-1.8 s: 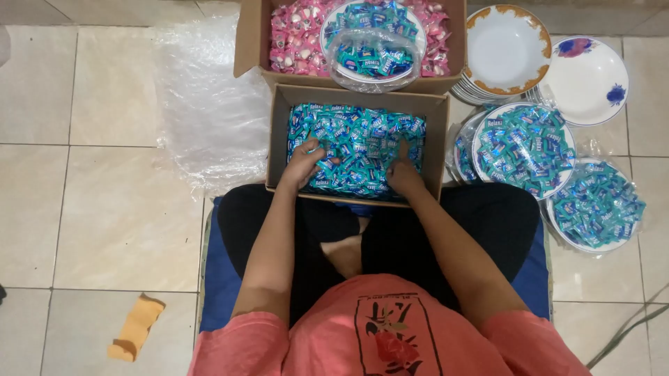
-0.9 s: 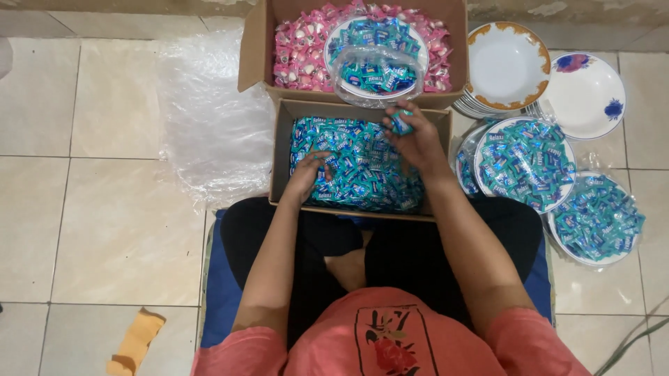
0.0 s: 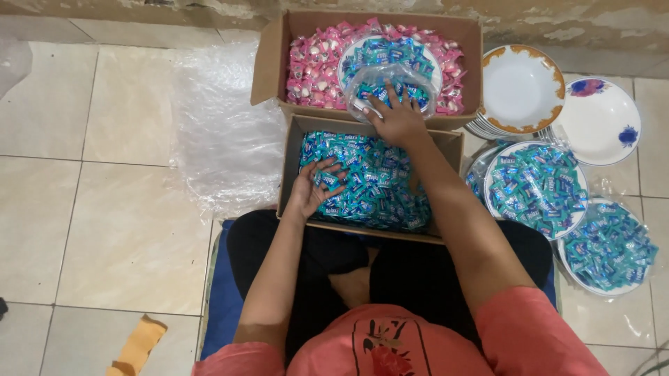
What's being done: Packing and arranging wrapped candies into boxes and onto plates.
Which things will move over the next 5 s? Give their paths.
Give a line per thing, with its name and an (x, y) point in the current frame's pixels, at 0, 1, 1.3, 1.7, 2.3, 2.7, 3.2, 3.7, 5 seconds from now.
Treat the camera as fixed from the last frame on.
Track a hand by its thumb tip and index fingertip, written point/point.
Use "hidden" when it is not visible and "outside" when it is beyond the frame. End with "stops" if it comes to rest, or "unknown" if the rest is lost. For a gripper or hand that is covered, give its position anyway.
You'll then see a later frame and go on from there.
clear plastic bag: (390, 91) (388, 89) (386, 86) (388, 87) (393, 97) (392, 102) (393, 110) (392, 125) (382, 126)
left hand: (317, 160)/(334, 159) (364, 85)/(371, 82) (342, 95)/(345, 88) (344, 108)/(340, 104) (339, 131)/(337, 123) (336, 143)/(336, 137) (335, 148)/(334, 139) (331, 171)/(329, 166) (344, 76)/(341, 81)
right hand: (363, 110)/(369, 99) (443, 127)/(437, 120) (426, 101)/(423, 94) (431, 116)/(435, 112) (435, 133)/(439, 129) (438, 143)/(443, 144) (437, 153)/(444, 147) (437, 180)/(439, 177) (423, 177)/(422, 173)

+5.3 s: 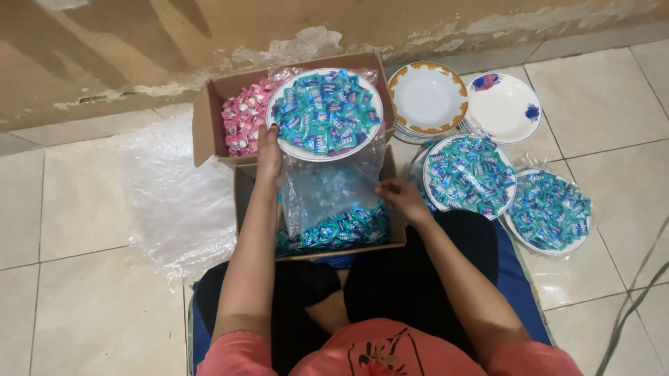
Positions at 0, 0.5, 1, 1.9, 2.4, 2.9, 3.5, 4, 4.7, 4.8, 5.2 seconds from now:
white plate of blue candies: (325, 114) (348, 141) (413, 136) (563, 208) (555, 222) (555, 207) stops
clear plastic bag: (328, 155) (344, 163) (406, 150) (564, 208) (556, 218) (555, 205) stops
white plate with blue and pink flowers: (502, 107) (502, 107) (502, 107) (502, 107) (502, 107) (502, 107) (497, 102) (504, 112) (483, 90) (458, 89) (339, 106)
left hand: (281, 122)/(285, 125) (293, 141)/(294, 134) (354, 206)/(345, 171) (516, 177)/(522, 161) (552, 205)/(538, 182) (535, 183)/(533, 160) (492, 153)/(489, 135) (487, 153)/(482, 136) (442, 110)/(429, 90) (420, 97)/(402, 80) (303, 135)/(283, 113)
right hand: (378, 191)/(380, 186) (410, 135)/(402, 132) (484, 134)/(475, 134) (628, 234)/(635, 227) (601, 247)/(610, 243) (605, 219)/(640, 212) (504, 123)/(525, 131) (522, 137)/(538, 139) (511, 122)/(528, 116) (490, 119)/(507, 112) (374, 123)/(390, 112)

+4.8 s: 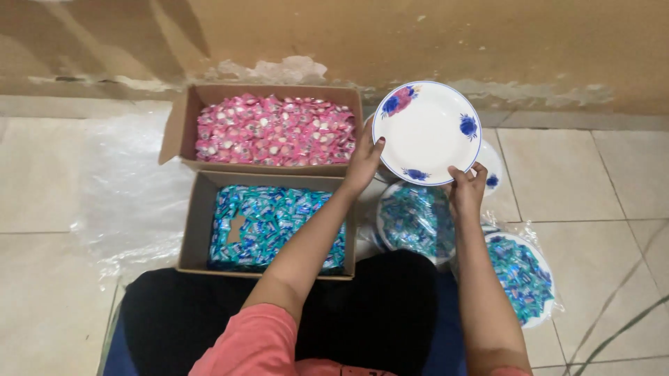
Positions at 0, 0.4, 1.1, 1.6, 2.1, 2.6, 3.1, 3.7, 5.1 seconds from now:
white plate with blue and pink flowers: (426, 133) (312, 128) (286, 117) stops
clear plastic bag: hidden hidden hidden (147, 170) (139, 167) (143, 186) (168, 136) (222, 127) (248, 118)
left hand: (385, 134)/(373, 115) (273, 149)/(259, 124) (199, 148)/(199, 133) (182, 222)/(184, 196) (182, 200)/(181, 201) (84, 180)/(93, 168) (163, 146)/(176, 136) (151, 113)/(162, 112) (249, 159)/(250, 164)
right hand: (454, 167)/(471, 164) (341, 150)/(360, 142) (299, 165)/(310, 147) (283, 199)/(281, 183) (290, 210)/(296, 200) (286, 211)/(286, 205) (288, 171)/(284, 159) (305, 161)/(297, 164) (284, 171)/(290, 165)

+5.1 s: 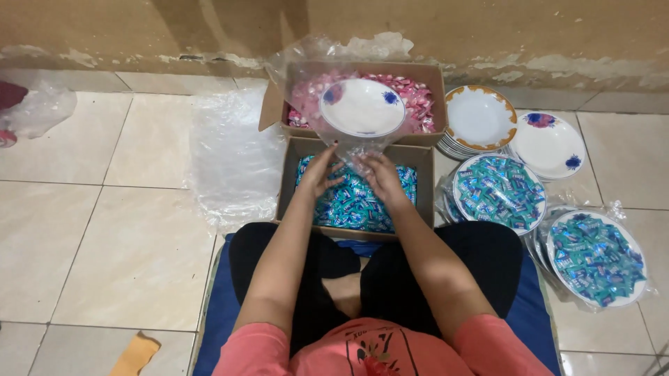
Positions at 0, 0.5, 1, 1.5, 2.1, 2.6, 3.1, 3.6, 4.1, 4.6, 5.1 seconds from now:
white plate with blue and pink flowers: (362, 108) (362, 108) (369, 114) (423, 139) (372, 178) (373, 174) (381, 144) (374, 164) (369, 186) (370, 166) (376, 155)
clear plastic bag: (332, 104) (307, 98) (309, 102) (313, 103) (312, 100) (319, 101) (344, 81) (345, 92) (366, 107) (369, 108) (369, 103)
left hand: (336, 141)/(329, 149) (316, 138)/(317, 147) (302, 136)/(308, 145) (307, 138)/(312, 149) (316, 143)/(319, 150) (326, 144)/(323, 156) (343, 143)/(341, 147) (331, 142)/(331, 146) (338, 143)/(335, 150) (321, 150)/(319, 154) (327, 158)/(327, 160)
right hand: (363, 155)/(367, 150) (388, 135)/(383, 139) (384, 134)/(383, 142) (458, 156)/(461, 158) (419, 170)/(419, 175) (418, 170)/(418, 174) (410, 166)/(413, 162) (418, 170)/(427, 152) (417, 172)/(414, 148) (419, 164)/(419, 144) (426, 160)/(438, 151)

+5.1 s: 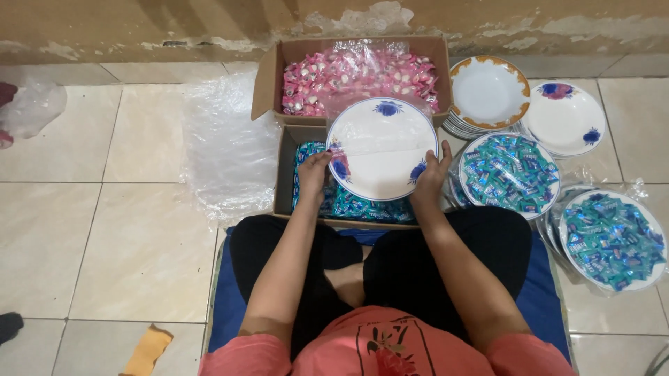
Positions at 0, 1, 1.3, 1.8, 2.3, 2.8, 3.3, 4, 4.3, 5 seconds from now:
white plate with blue and pink flowers: (382, 148) (390, 130) (394, 127) (383, 142) (391, 136) (386, 135) (391, 129) (394, 120) (392, 122) (384, 124)
clear plastic bag: (374, 92) (380, 93) (384, 92) (384, 105) (391, 106) (377, 102) (386, 105) (393, 113) (391, 115) (384, 128)
left hand: (329, 153)/(330, 155) (353, 160)/(355, 167) (358, 176)/(360, 176) (336, 151)/(338, 156) (348, 158)/(342, 165) (330, 142)/(330, 143) (341, 132)/(334, 139) (364, 164)/(363, 169) (360, 170)/(359, 172) (354, 166)/(354, 168)
right hand: (435, 154)/(448, 143) (437, 147)/(439, 156) (439, 145)/(438, 150) (407, 159)/(414, 159) (415, 161)/(427, 158) (410, 158)/(428, 149) (412, 156)/(434, 147) (413, 147)/(436, 144) (410, 144)/(434, 146) (404, 152)/(408, 153)

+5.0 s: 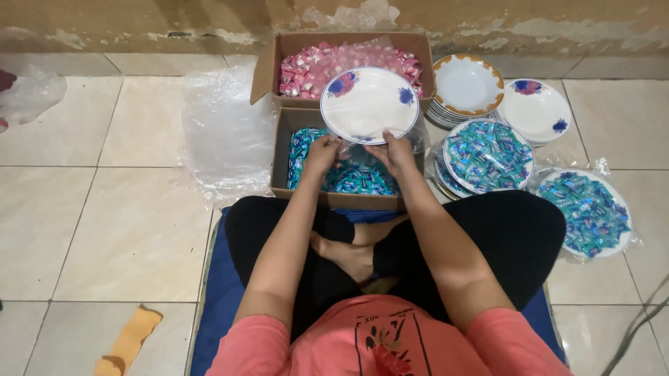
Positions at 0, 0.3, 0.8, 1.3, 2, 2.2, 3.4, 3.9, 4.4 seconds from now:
white plate with blue and pink flowers: (370, 106) (367, 111) (370, 109) (375, 118) (369, 113) (367, 115) (357, 115) (374, 105) (375, 104)
clear plastic bag: (370, 104) (365, 110) (361, 98) (370, 108) (369, 110) (368, 112) (355, 110) (372, 100) (375, 102)
left hand: (342, 139)/(342, 143) (336, 145)/(337, 148) (334, 148)/(337, 145) (343, 161)/(344, 162) (324, 121)/(323, 128) (327, 118)/(323, 128) (314, 119)/(311, 124) (330, 127)/(333, 128) (346, 145)/(348, 145)
right hand: (388, 130)/(393, 134) (382, 137)/(387, 139) (385, 134)/(388, 137) (392, 142)/(394, 149) (391, 138)/(393, 140) (388, 145)/(390, 144) (371, 139)/(377, 140) (386, 131)/(399, 132) (381, 125)/(395, 130)

